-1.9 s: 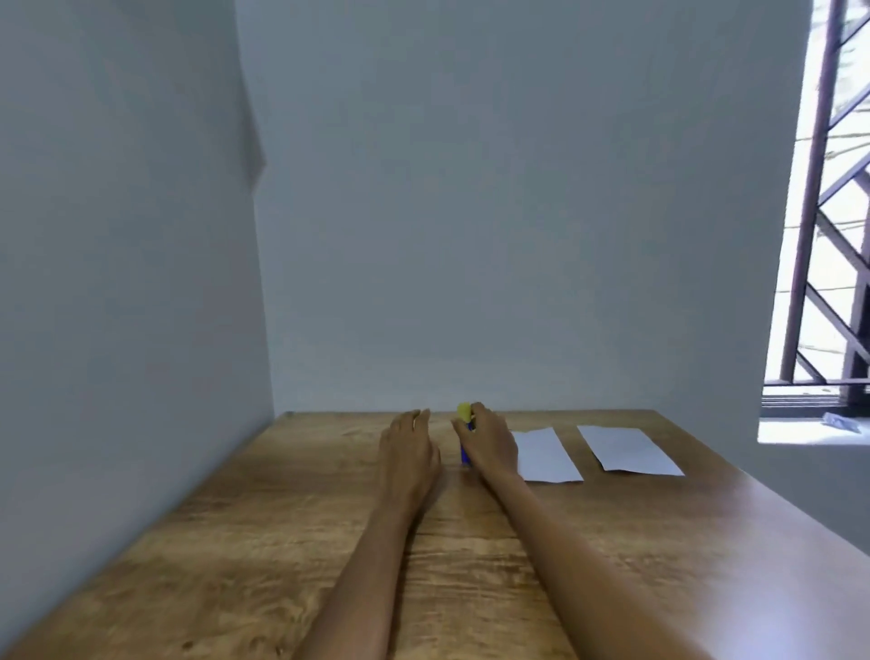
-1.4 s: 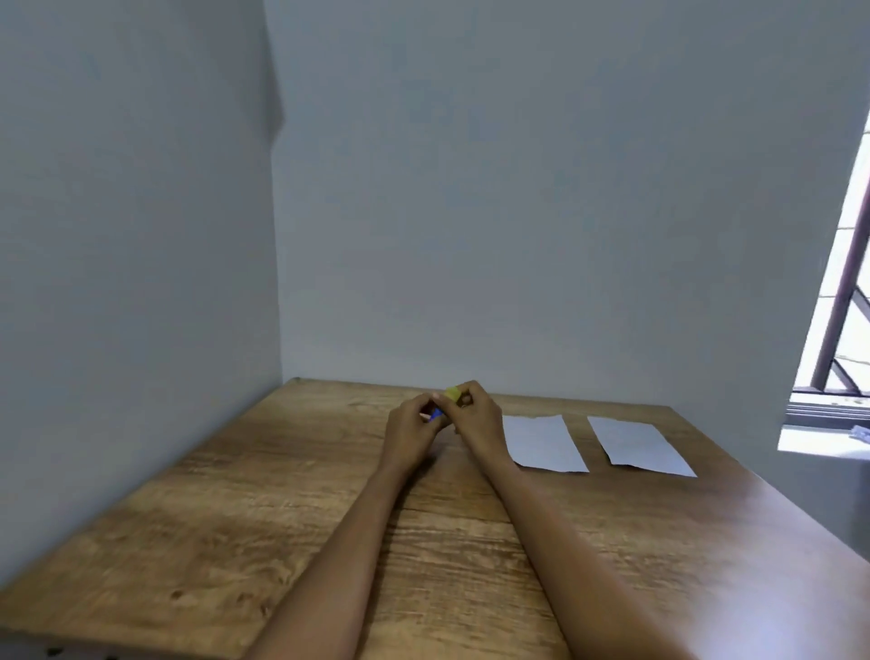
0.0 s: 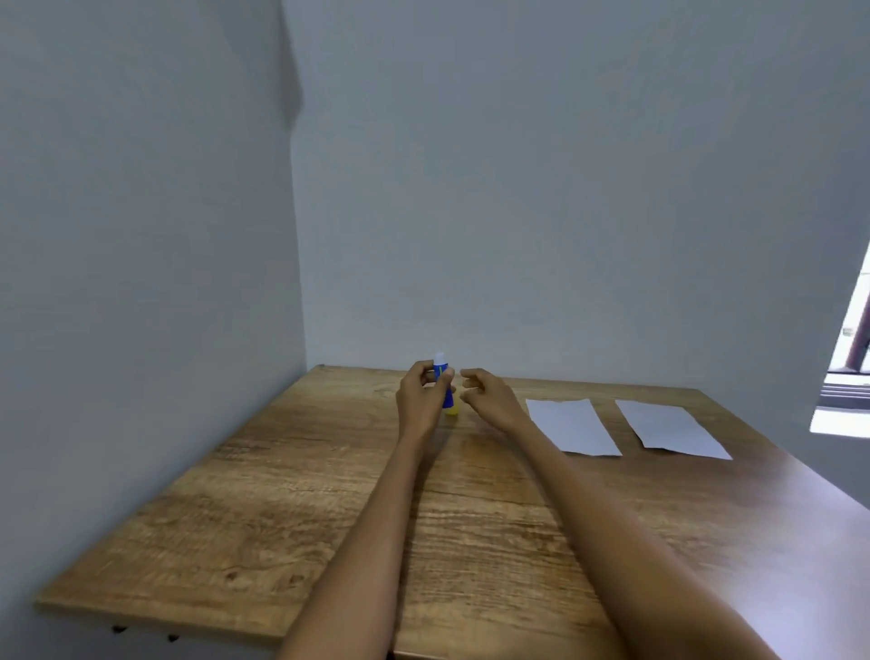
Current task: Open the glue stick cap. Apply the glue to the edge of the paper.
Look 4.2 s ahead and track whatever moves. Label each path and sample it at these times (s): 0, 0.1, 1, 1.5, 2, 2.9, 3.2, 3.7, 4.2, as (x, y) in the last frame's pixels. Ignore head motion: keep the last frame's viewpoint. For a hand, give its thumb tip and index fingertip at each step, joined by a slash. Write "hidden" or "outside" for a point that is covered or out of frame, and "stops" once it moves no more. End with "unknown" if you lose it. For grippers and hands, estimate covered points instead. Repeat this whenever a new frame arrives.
blue glue stick: (443, 382) (454, 375) (445, 361) (441, 362) (444, 365) (465, 367) (451, 366) (463, 370) (448, 369)
left hand: (450, 368)/(445, 369) (461, 362)/(454, 363) (457, 350)/(447, 349) (449, 352)/(448, 347) (454, 353)/(450, 350) (475, 355)/(474, 350) (462, 355)/(457, 349) (473, 359)/(472, 355) (458, 357)/(457, 354)
right hand: (464, 392)/(461, 373) (460, 375)/(447, 385) (457, 367)/(429, 374) (451, 374)/(425, 385) (457, 378)/(438, 383) (479, 367)/(456, 395) (465, 375)/(443, 390) (472, 373)/(462, 402) (460, 379)/(435, 388)

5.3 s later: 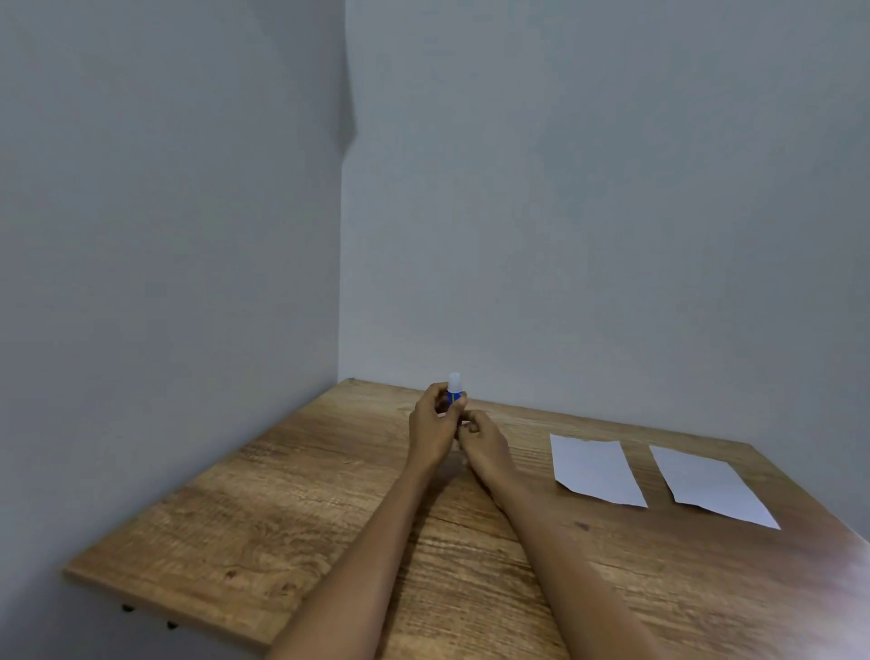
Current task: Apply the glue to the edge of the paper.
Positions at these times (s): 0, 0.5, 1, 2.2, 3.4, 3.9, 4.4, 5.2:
blue glue stick: (455, 401) (458, 426) hidden (459, 433) (459, 433) (462, 427) (489, 429) (476, 445)
white paper sheet: (595, 469) (595, 469) (595, 469) (592, 460) (524, 500) (515, 511) stops
left hand: (466, 398)/(463, 398) (472, 429)/(461, 421) (508, 406)/(501, 412) (574, 440)/(556, 444) (446, 494)/(456, 490) (452, 484)/(461, 478) (447, 483)/(458, 479) (438, 490)/(459, 488)
right hand: (457, 423)/(450, 419) (468, 444)/(465, 459) (566, 446)/(555, 428) (623, 475)/(626, 457) (542, 481)/(548, 480) (458, 432)/(463, 441) (480, 430)/(481, 428) (465, 434)/(474, 447)

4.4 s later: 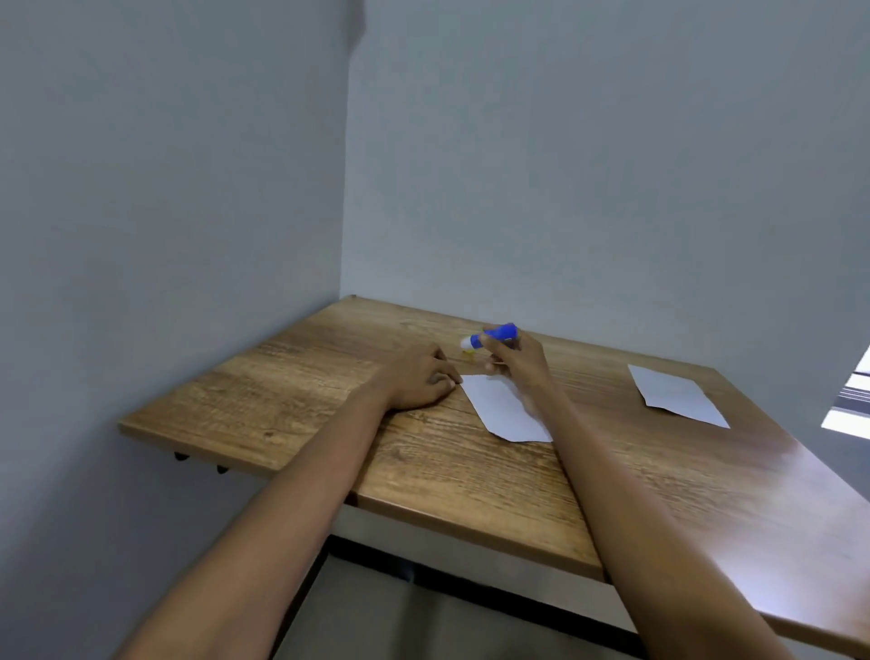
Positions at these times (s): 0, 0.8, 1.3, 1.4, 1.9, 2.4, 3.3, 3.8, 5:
blue glue stick: (491, 336) (477, 351) (499, 352) (508, 351) (562, 348) (539, 350) (526, 355) (537, 363) (535, 351)
white paper sheet: (507, 408) (507, 408) (507, 408) (507, 408) (507, 408) (516, 410) (511, 404) (495, 393) (493, 395)
left hand: (451, 380)/(459, 380) (443, 384)/(460, 386) (452, 387)/(461, 387) (454, 386)/(461, 386) (458, 385)/(458, 385) (512, 399)/(514, 377) (502, 397)/(499, 377) (484, 385)/(472, 368) (510, 394)/(507, 381)
right hand: (483, 337)/(483, 336) (468, 340)/(475, 353) (491, 343)/(498, 353) (500, 343)/(508, 352) (560, 337)/(563, 350) (531, 336)/(539, 352) (516, 345)/(530, 360) (530, 356)/(539, 369) (521, 337)/(543, 361)

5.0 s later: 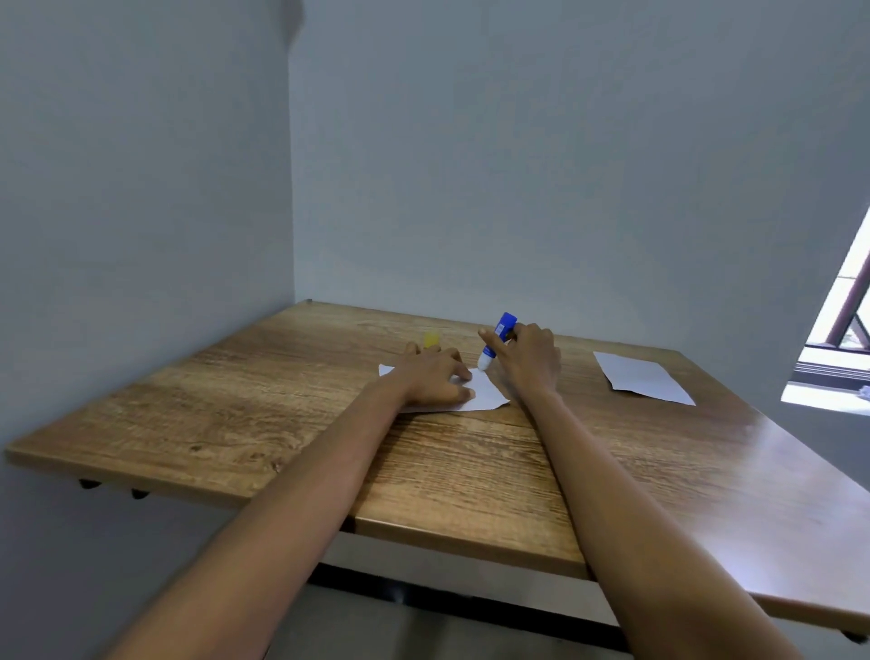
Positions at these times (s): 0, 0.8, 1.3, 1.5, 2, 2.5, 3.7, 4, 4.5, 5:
blue glue stick: (498, 340) (492, 345) (489, 349) (489, 350) (504, 335) (496, 334) (480, 348) (481, 354) (500, 361) (517, 337)
white paper sheet: (458, 391) (457, 393) (441, 382) (435, 381) (423, 387) (457, 404) (456, 396) (445, 391) (443, 389) (449, 399)
left hand: (473, 387)/(470, 375) (476, 388)/(468, 377) (458, 375)/(437, 371) (452, 372)/(427, 367) (442, 362)/(464, 352) (464, 370)/(457, 371) (455, 378)/(445, 363) (439, 371)/(423, 356) (435, 368)/(416, 356) (453, 350)/(462, 349)
right hand: (481, 327)/(506, 351) (477, 335)/(503, 355) (475, 339)/(499, 359) (475, 338)/(497, 357) (494, 321)/(509, 347) (483, 319)/(505, 343) (467, 334)/(493, 350) (469, 340)/(493, 360) (493, 352)/(511, 374) (514, 333)/(522, 340)

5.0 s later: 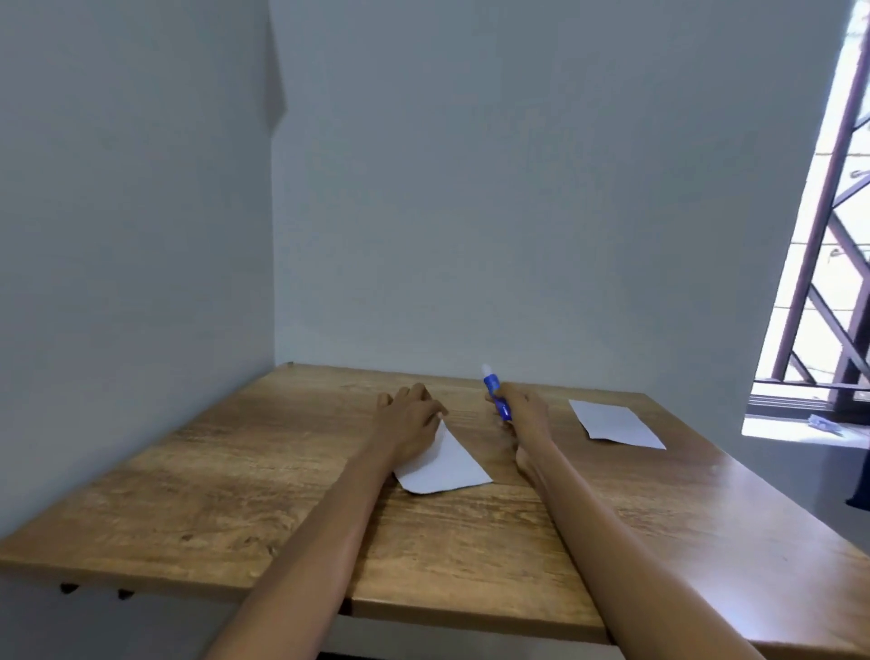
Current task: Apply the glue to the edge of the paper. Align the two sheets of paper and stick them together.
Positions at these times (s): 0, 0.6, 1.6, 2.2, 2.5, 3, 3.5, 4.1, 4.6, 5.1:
blue glue stick: (498, 395) (465, 388) (467, 389) (467, 389) (467, 389) (467, 389) (467, 389) (467, 389) (467, 389) hidden
white paper sheet: (438, 461) (435, 459) (435, 459) (435, 459) (435, 459) (435, 459) (435, 459) (419, 468) (421, 463) (440, 455)
white paper sheet: (614, 423) (614, 423) (614, 423) (621, 402) (574, 388) (485, 383) (463, 403) (432, 423) (435, 423) (447, 402)
left hand: (438, 411)/(446, 409) (424, 409)/(435, 395) (599, 405)/(590, 399) (605, 419)/(611, 407) (560, 412)/(552, 401) (455, 416)/(440, 421) (373, 426)/(362, 436) (384, 424)/(373, 421) (391, 428)/(381, 419) (399, 403)/(392, 396)
right hand: (495, 390)/(502, 397) (459, 397)/(464, 392) (647, 425)/(653, 420) (638, 411)/(649, 407) (608, 402)/(603, 412) (522, 395)/(525, 405) (492, 420)/(481, 423) (462, 431)/(454, 430) (466, 428)/(457, 429) (478, 412)/(468, 417)

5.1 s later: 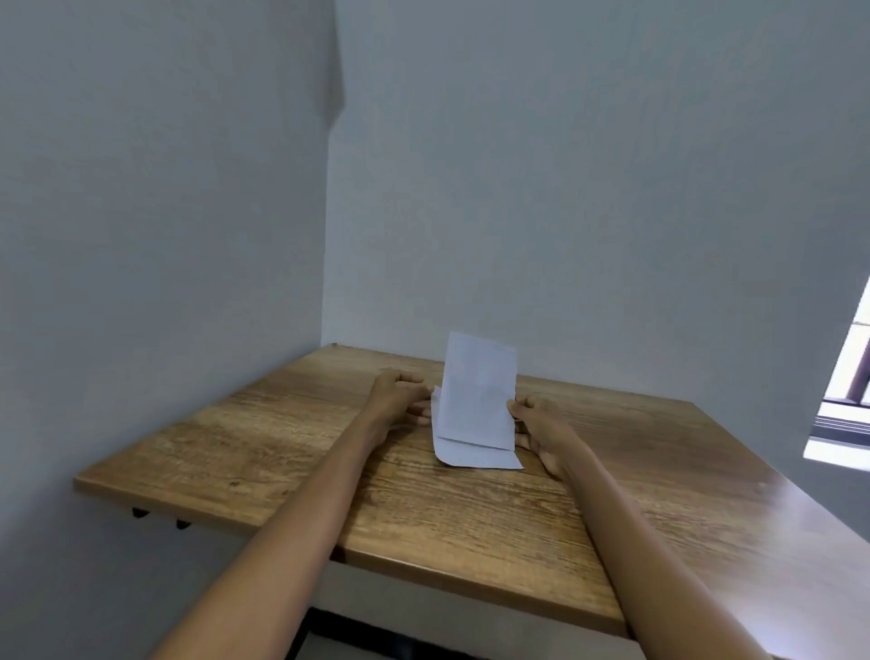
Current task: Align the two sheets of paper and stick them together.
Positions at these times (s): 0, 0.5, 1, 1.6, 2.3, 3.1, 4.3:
white paper sheet: (466, 440) (449, 398) (455, 422) (440, 393) (447, 394) (447, 400) (451, 390)
white paper sheet: (478, 391) (500, 365) (476, 398) (448, 356) (455, 355) (457, 368) (457, 387)
left hand: (431, 387)/(425, 380) (407, 381)/(422, 367) (434, 348)/(438, 372) (410, 353)/(413, 352) (411, 356)/(412, 355) (418, 366)/(393, 358) (418, 362)/(419, 370)
right hand: (508, 403)/(498, 407) (531, 375)/(519, 367) (481, 342)/(461, 356) (489, 363)/(485, 373) (487, 367)/(475, 371) (490, 371)/(490, 386) (485, 376)/(482, 374)

